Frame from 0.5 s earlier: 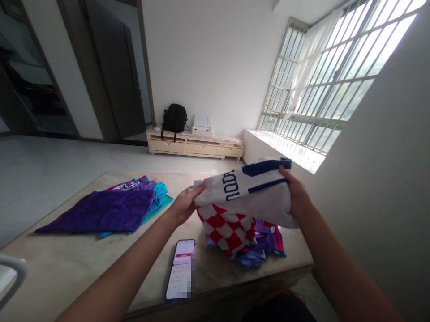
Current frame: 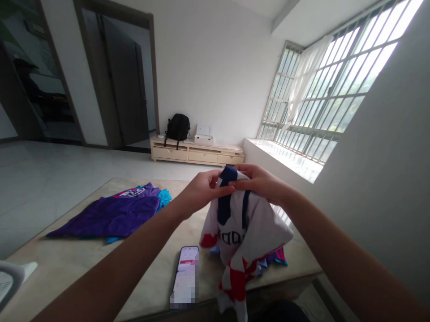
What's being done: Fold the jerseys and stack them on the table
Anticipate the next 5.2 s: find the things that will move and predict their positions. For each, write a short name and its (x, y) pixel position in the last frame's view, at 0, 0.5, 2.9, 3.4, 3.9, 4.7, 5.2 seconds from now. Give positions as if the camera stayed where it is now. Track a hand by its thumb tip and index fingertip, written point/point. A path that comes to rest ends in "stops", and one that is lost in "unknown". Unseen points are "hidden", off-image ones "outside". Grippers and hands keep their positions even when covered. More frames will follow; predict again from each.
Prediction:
white jersey with red checks: (241, 231) (196, 296) (251, 240) stops
dark purple jersey with pink pattern: (113, 215) (113, 215) outside outside outside outside outside
left hand: (237, 190)/(237, 175) (215, 234)/(212, 241) outside outside outside outside outside
right hand: (230, 183)/(227, 178) (247, 282)/(247, 282) unknown

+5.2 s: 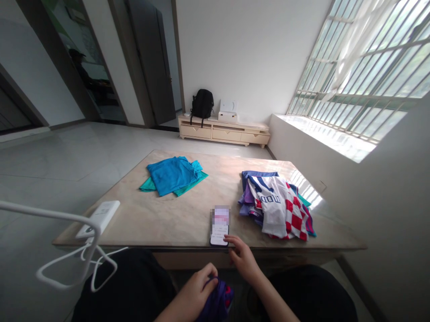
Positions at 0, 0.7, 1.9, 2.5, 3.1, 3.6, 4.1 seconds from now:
dark purple jersey with pink pattern: (218, 301) (214, 296) (217, 293) (219, 289) (220, 287) (226, 283) (221, 296)
left hand: (220, 277)/(216, 282) (217, 270)/(214, 276) (214, 269)/(213, 274) (216, 272)/(215, 276) (216, 272)/(216, 273) (220, 278)/(221, 284) (228, 291)/(232, 287)
right hand: (230, 251)/(223, 241) (227, 253)/(222, 254) unknown

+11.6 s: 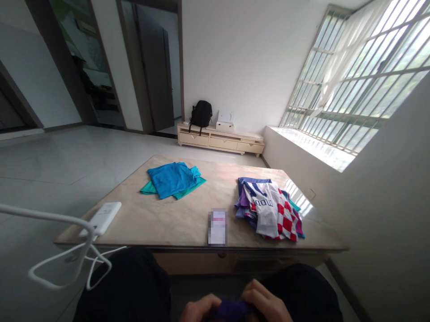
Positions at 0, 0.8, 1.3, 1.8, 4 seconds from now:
dark purple jersey with pink pattern: hidden (233, 308) (228, 300) (220, 296) (225, 314)

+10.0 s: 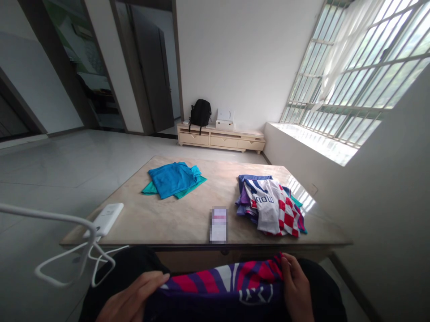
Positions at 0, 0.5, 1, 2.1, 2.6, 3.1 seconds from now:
dark purple jersey with pink pattern: (223, 291) (227, 297) (218, 299) (206, 298) (196, 280) (211, 271)
right hand: (283, 260)/(278, 259) (291, 256)/(284, 265) (290, 288)/(269, 258) (252, 287)/(249, 286) (248, 270)/(243, 269) (268, 258)/(263, 252)

